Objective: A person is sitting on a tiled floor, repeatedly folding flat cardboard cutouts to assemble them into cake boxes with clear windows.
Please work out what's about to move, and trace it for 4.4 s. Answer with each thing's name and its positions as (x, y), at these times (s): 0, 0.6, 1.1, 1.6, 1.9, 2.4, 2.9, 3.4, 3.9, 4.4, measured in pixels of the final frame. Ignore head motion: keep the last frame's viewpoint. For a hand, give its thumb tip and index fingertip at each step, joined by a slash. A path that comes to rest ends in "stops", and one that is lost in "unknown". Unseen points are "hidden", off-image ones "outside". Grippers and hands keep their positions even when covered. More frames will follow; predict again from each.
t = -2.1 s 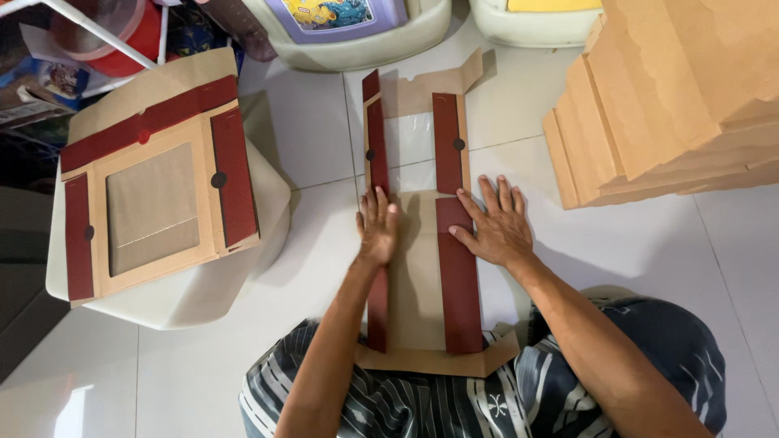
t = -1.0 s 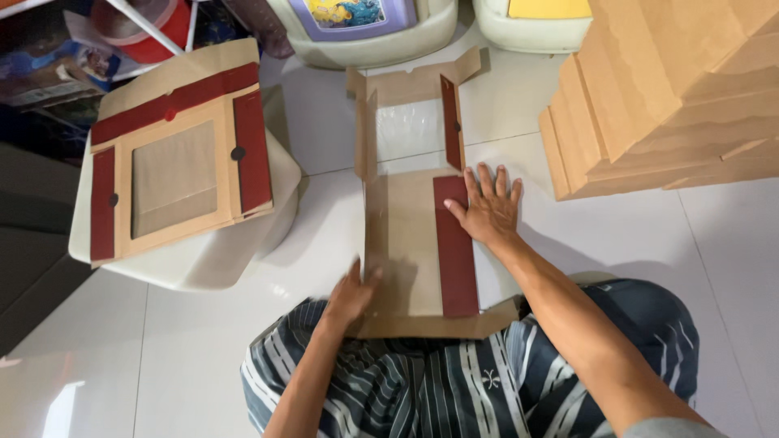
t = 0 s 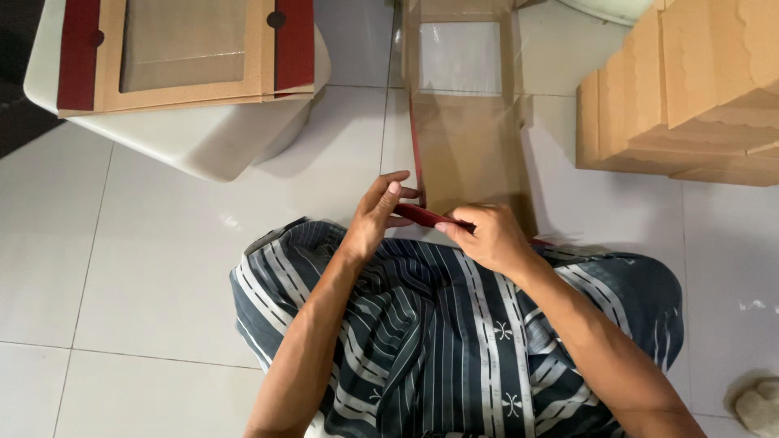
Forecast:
brown and red cardboard cake box with window: (466, 122) (470, 123) (456, 135) (459, 131) (466, 128) (471, 132) stops
left hand: (397, 180)/(407, 173) (432, 206)/(460, 185) (399, 185)/(424, 200) (410, 214)/(412, 216) (428, 227)/(423, 205) (447, 231)/(439, 227) (450, 242)/(440, 227) stops
right hand: (441, 226)/(450, 230) (455, 233)/(462, 235) (444, 240)/(470, 253) (474, 216)/(494, 245) (468, 223)/(489, 234) (467, 239)/(474, 246) (466, 232)/(463, 205) (465, 229)/(460, 212) (465, 231)/(461, 216) (457, 232)/(453, 218)

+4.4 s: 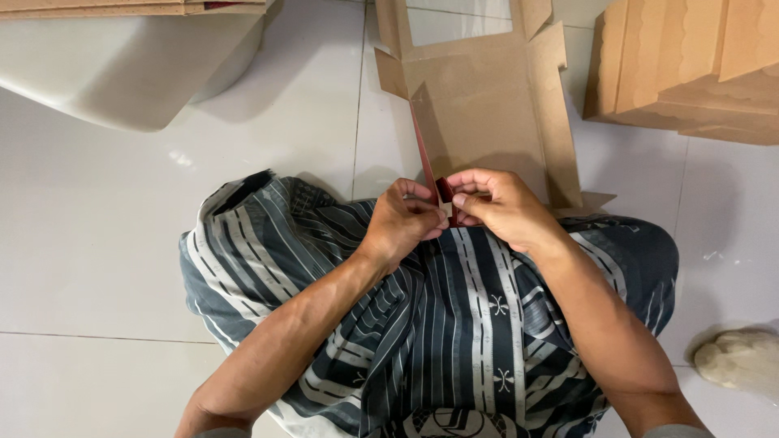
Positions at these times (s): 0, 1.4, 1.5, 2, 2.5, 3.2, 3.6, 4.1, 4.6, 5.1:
brown and red cardboard cake box with window: (472, 80) (473, 81) (471, 80) (470, 82) (470, 80) (469, 82) (466, 81) (465, 80) (465, 76) (457, 66)
left hand: (442, 213)/(430, 195) (448, 222)/(438, 200) (447, 217)/(438, 197) (429, 220)/(447, 195) (434, 232)/(450, 218) (426, 219)/(450, 207) (427, 212)/(452, 184) (430, 212)/(445, 200) (422, 204)/(431, 204) (427, 223)/(438, 184)
right hand: (451, 199)/(446, 182) (453, 219)/(445, 193) (453, 217)/(445, 191) (453, 219)/(443, 192) (460, 212)/(454, 182) (451, 217)/(448, 193) (442, 223)/(444, 200) (437, 219)/(438, 197) (458, 233)/(454, 218) (547, 163)/(566, 165)

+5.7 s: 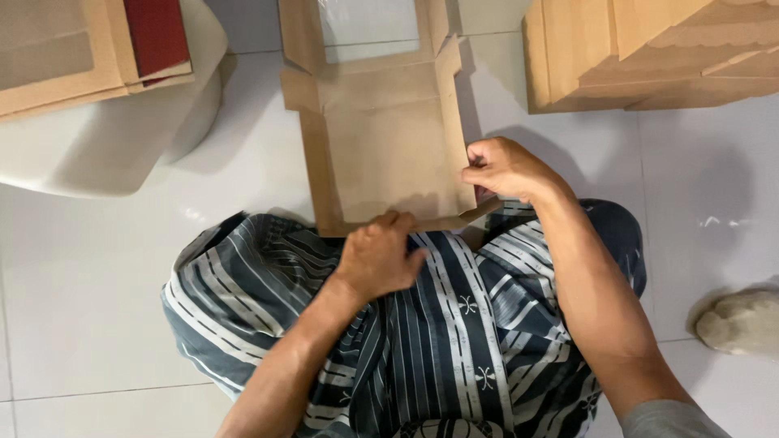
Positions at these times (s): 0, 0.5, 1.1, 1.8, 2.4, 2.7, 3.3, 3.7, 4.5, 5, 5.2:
brown and red cardboard cake box with window: (377, 91) (376, 82) (375, 83) (362, 79) (365, 77) (365, 78) (367, 80) (366, 81) (364, 84) (362, 89) (361, 90)
left hand: (423, 255)/(415, 229) (437, 228)/(431, 232) (423, 182)/(420, 197) (422, 178)/(416, 173) (412, 189)/(402, 165) (410, 188)/(401, 167) (411, 189)/(403, 171) (412, 190)/(403, 174) (414, 209)/(414, 187) (416, 214)/(417, 195) (420, 209)/(414, 187)
right hand: (457, 177)/(475, 180) (455, 179)/(463, 182) (436, 192)/(444, 183) (430, 198)/(427, 161) (422, 199)/(423, 161) (419, 200)/(422, 164) (422, 202)/(426, 168) (423, 205)/(425, 172) (419, 205)/(421, 184) (412, 211)/(419, 191) (410, 207)/(422, 200)

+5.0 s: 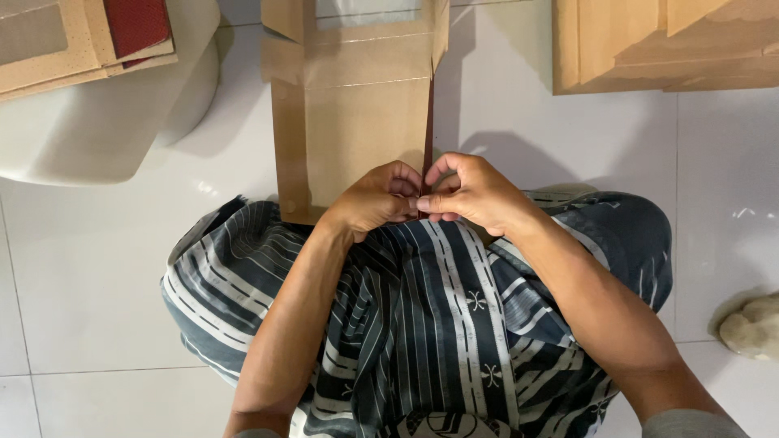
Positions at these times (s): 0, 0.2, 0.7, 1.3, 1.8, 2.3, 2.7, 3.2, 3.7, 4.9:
brown and red cardboard cake box with window: (365, 71) (364, 72) (375, 71) (388, 65) (424, 76) (416, 83) (424, 95) (435, 130) (452, 178) (408, 150)
left hand: (421, 208)/(423, 187) (426, 203)/(420, 178) (382, 174)/(388, 161) (348, 180)/(333, 147) (403, 170)/(377, 151) (304, 31)/(283, 22) (332, 56)/(325, 49) (285, 116)/(273, 98) (292, 226)/(382, 164) (372, 237)/(372, 194)
right hand: (417, 206)/(425, 183) (415, 201)/(428, 193) (451, 201)/(471, 202) (494, 181)/(509, 203) (522, 131)/(538, 113) (527, 144)/(519, 126) (510, 122)/(530, 98) (520, 65)/(528, 77) (512, 140)/(530, 99) (493, 144)/(498, 126)

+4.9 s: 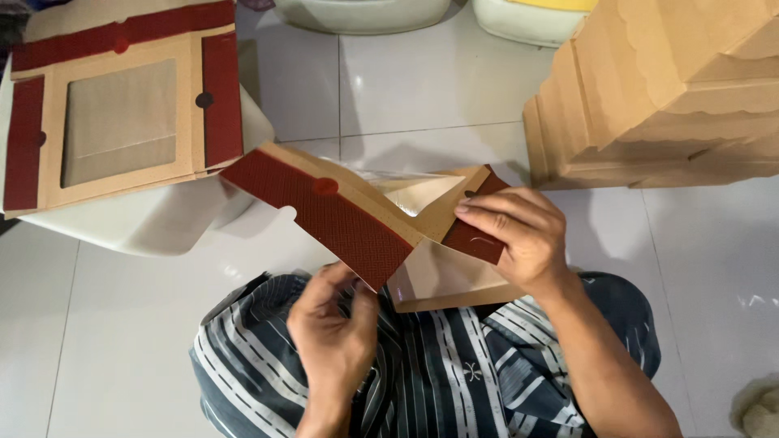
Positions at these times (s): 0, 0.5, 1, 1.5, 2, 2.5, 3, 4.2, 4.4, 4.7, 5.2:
brown and red cardboard cake box with window: (396, 225) (374, 234) (369, 224) (372, 223) (372, 225) (372, 226) (371, 229) (372, 229) (369, 228) (369, 232) (380, 237)
left hand: (368, 290)/(368, 255) (408, 263)/(399, 272) (398, 259)/(385, 262) (409, 248)/(399, 243) (413, 241)/(407, 248) (418, 243)/(409, 227) (414, 249)/(400, 232) (380, 253)/(382, 231) (377, 251)/(385, 234) (385, 261)/(382, 233) (420, 268)/(426, 255)
right hand: (459, 222)/(460, 209) (432, 230)/(445, 223) (434, 228)/(424, 219) (433, 220)/(427, 222) (428, 228)/(422, 233) (428, 223)/(423, 228) (415, 238)/(413, 239) (425, 242)/(421, 239) (417, 247)/(422, 239) (419, 251)/(430, 243) (417, 256)/(424, 237)

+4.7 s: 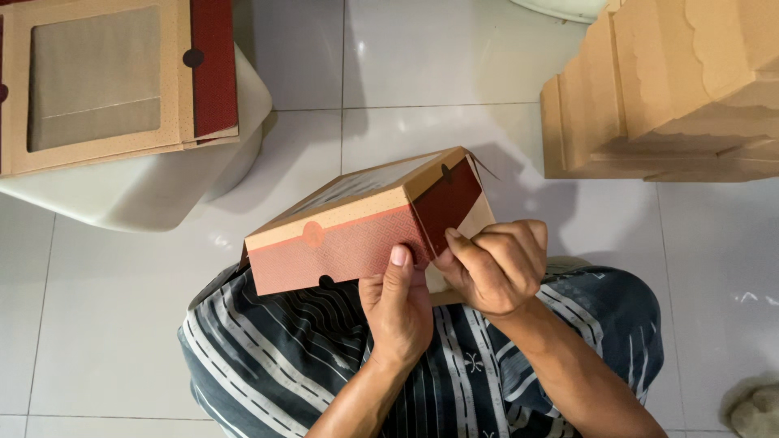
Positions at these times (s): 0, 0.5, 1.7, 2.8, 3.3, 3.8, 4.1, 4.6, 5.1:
brown and red cardboard cake box with window: (382, 221) (394, 228) (440, 204) (409, 210) (391, 226) (396, 216) (394, 215) (388, 215) (375, 221)
left hand: (398, 253)/(394, 223) (436, 263)/(441, 248) (397, 266)/(370, 256) (357, 230)/(351, 185) (328, 245)/(338, 225) (348, 258)/(356, 246) (353, 259)/(361, 247) (348, 254)/(359, 245) (334, 259)/(345, 255)
right hand: (439, 247)/(449, 237) (436, 251)/(444, 231) (558, 155)/(550, 150) (434, 222)/(446, 232) (408, 244)/(414, 247) (417, 246)/(423, 242) (420, 244)/(423, 233) (406, 248)/(411, 227) (386, 249)/(384, 231)

